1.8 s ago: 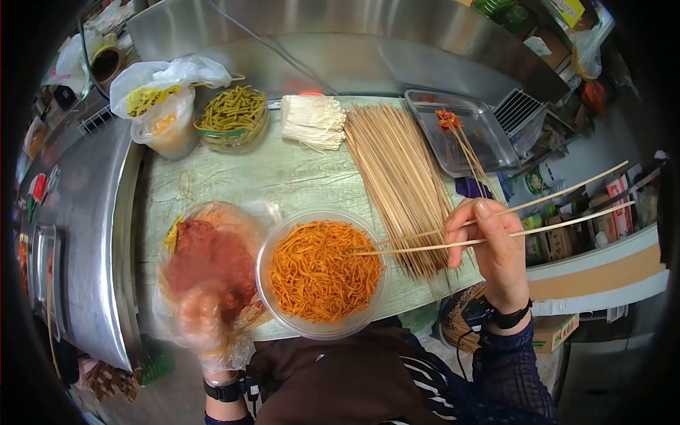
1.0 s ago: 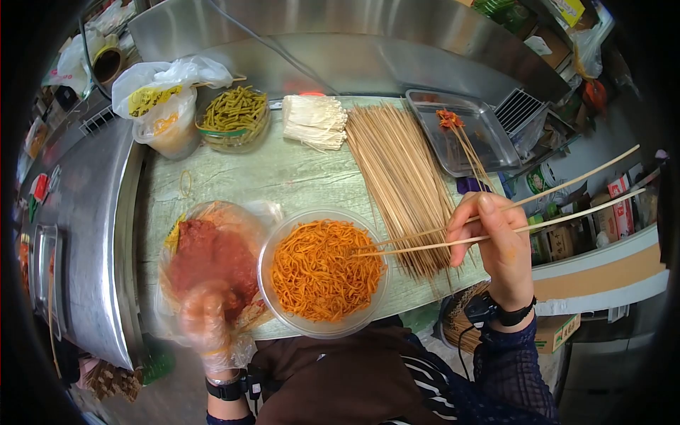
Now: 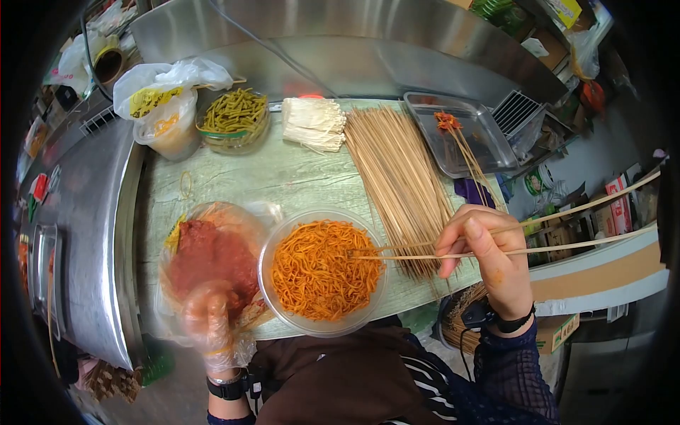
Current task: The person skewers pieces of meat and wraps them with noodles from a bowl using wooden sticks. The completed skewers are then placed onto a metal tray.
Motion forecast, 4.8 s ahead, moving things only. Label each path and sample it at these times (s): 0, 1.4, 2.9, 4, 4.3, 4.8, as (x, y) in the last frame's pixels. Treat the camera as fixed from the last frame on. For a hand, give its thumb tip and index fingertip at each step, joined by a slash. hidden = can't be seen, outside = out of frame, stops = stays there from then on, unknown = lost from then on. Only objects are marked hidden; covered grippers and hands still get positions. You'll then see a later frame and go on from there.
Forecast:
pair of wooden skewers: (499, 243) (542, 316) (505, 276) (475, 229) (491, 235) (481, 232)
left hand: (218, 297)/(216, 288) (201, 288)/(195, 275) (203, 290)/(204, 278) (211, 290)/(207, 280) stops
right hand: (471, 217)/(448, 246) (537, 298)/(522, 312) (474, 266)/(456, 288) (473, 203)/(447, 227) (499, 208)/(470, 227) (471, 209)/(441, 231)

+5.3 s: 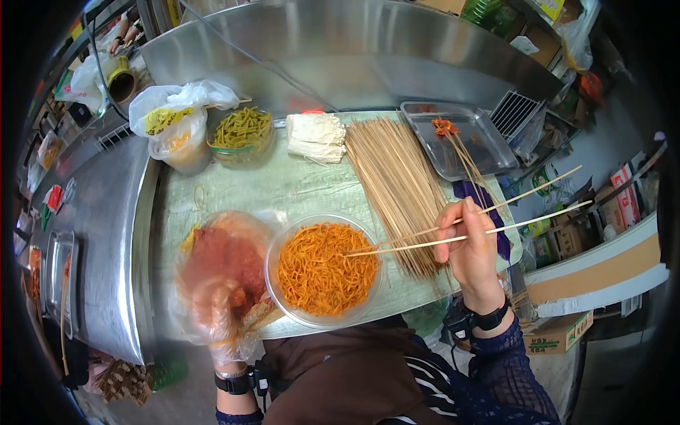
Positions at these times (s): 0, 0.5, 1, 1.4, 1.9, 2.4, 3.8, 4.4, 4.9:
pair of wooden skewers: (470, 225) (475, 212) (476, 245) (526, 299) (546, 321) (492, 291) (451, 221) stops
slice of raw meat: hidden (221, 287) (327, 305) (430, 341) (448, 332) (340, 334) (278, 297) (276, 302) (276, 302)
left hand: (221, 288)/(218, 280) (201, 293)/(204, 278) (297, 294)/(317, 264) (438, 332)/(436, 314) (457, 320)/(452, 309) (334, 325)/(334, 304) (263, 290)/(269, 276) (261, 296)/(267, 280) (259, 295)/(267, 280)
right hand: (473, 200)/(447, 222) (491, 177)/(462, 201) (499, 211)/(473, 234) (545, 278)/(528, 293) (560, 309)/(544, 317) (511, 264)/(481, 286) (428, 200)/(403, 225) (440, 204)/(413, 229) (447, 196)/(417, 224)

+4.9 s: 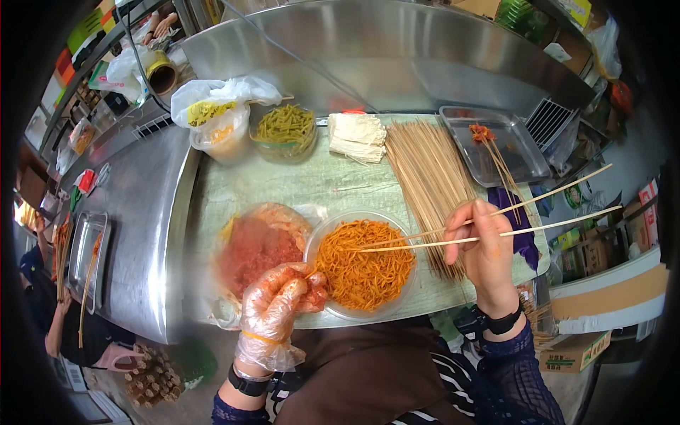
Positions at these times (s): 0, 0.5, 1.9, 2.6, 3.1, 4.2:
pair of wooden skewers: (489, 227) (491, 238) (459, 246) (455, 246) (460, 241) (474, 239)
slice of raw meat: (313, 291) (330, 287) (343, 295) (330, 291) (333, 293) (338, 282)
left hand: (298, 283)/(306, 269) (299, 263)/(323, 255) (338, 291)/(335, 268) (329, 284)/(328, 264) (330, 291)/(328, 269) (329, 282)/(332, 262)
right hand: (483, 200)/(454, 225) (492, 208)/(458, 237) (451, 223)/(427, 248) (468, 218)/(441, 238) (452, 218)/(426, 243) (459, 216)/(435, 242)

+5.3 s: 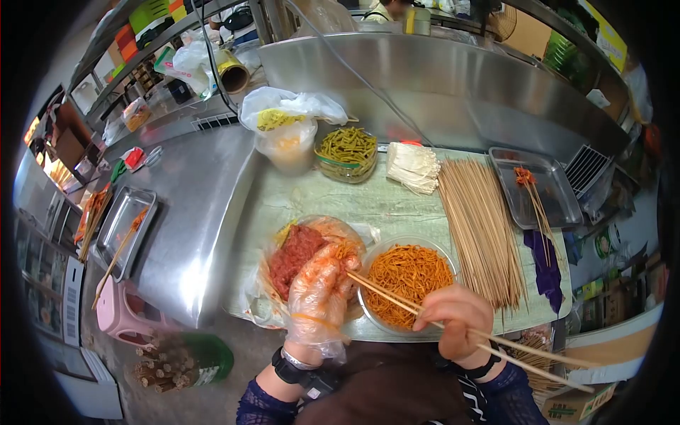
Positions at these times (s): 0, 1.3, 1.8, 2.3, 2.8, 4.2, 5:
pair of wooden skewers: (467, 335) (549, 208) (546, 217) hidden hidden hidden hidden
pair of wooden skewers: hidden hidden hidden (502, 225) (516, 237) (482, 294) (519, 292)
slice of raw meat: (345, 263) (532, 170) (531, 174) hidden hidden hidden hidden
left hand: (329, 266)/(334, 247) (299, 276)/(287, 254) (302, 274)/(291, 254) (303, 274)/(295, 256) (261, 272)/(256, 256) (293, 269)/(286, 266) (285, 265)/(285, 255)
right hand: (452, 326)/(429, 314) (559, 208)/(552, 203) (484, 230)/(491, 226) (500, 220)/(502, 226) (500, 250)/(491, 248) (507, 266)/(495, 284) (528, 273)/(509, 274)

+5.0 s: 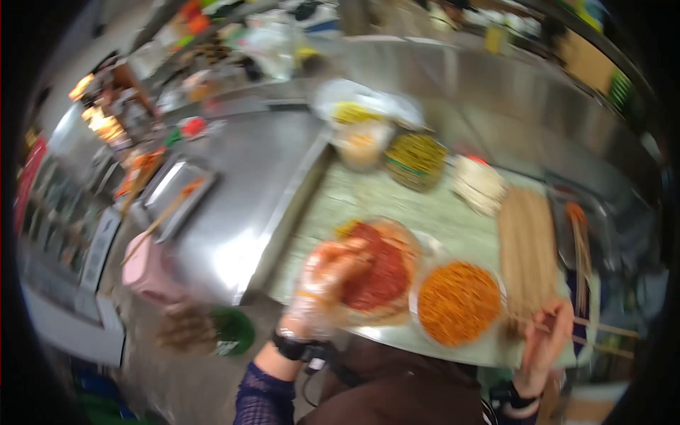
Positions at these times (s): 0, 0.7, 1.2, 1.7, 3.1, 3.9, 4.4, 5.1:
pair of wooden skewers: (558, 326) (593, 324) (592, 317) (583, 309) (544, 326) (522, 319) (538, 336) (565, 317)
slice of raw meat: hidden hidden hidden (431, 301) (433, 305) (441, 324) (447, 334) (441, 324)
left hand: (352, 261)/(354, 250) (368, 268)/(367, 261) (381, 279)/(379, 269) (417, 278)/(430, 277) (426, 300)/(432, 287) (438, 319)/(441, 307) (446, 329)/(450, 317) (439, 319)/(442, 310)
right hand: (570, 309)/(553, 307) (594, 303)/(571, 313) (598, 298)/(571, 311) (605, 290)/(577, 299) (575, 312)/(548, 319) (546, 296)/(526, 309) (563, 315)/(544, 328) (577, 299)/(551, 313)

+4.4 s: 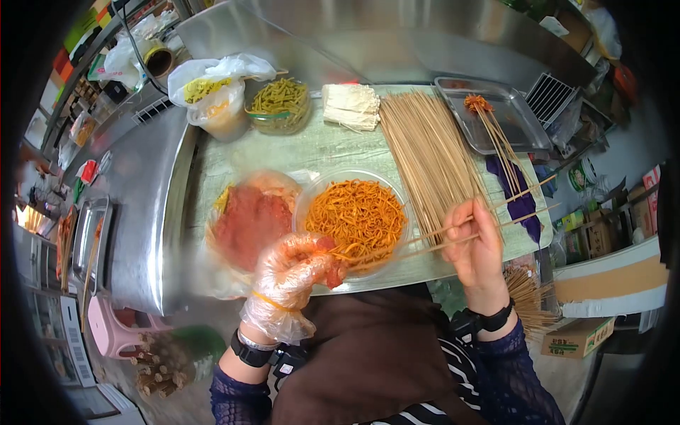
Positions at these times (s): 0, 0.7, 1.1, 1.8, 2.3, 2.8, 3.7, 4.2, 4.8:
pair of wooden skewers: (459, 233) (479, 199) (459, 198) (464, 218) (459, 207) (459, 191) (458, 194) (448, 223) (405, 271)
slice of raw meat: (331, 265) (320, 255) (324, 242) (316, 235) (324, 242) (325, 238) (313, 234) (283, 215) (265, 210)
left hand: (324, 259)/(328, 244) (312, 251)/(315, 239) (315, 243)/(316, 230) (310, 240)/(304, 223) (318, 244)/(313, 231) (321, 241)/(318, 225) (290, 227)/(305, 220) (262, 220)/(270, 204) (247, 222)/(251, 205)
right hand: (482, 199)/(462, 221) (486, 171)/(457, 200) (470, 167)/(443, 194) (498, 191)/(465, 211) (481, 177)/(453, 198) (472, 158)/(448, 183) (464, 165)/(436, 190) (468, 194)/(429, 217) (389, 265)/(371, 258)

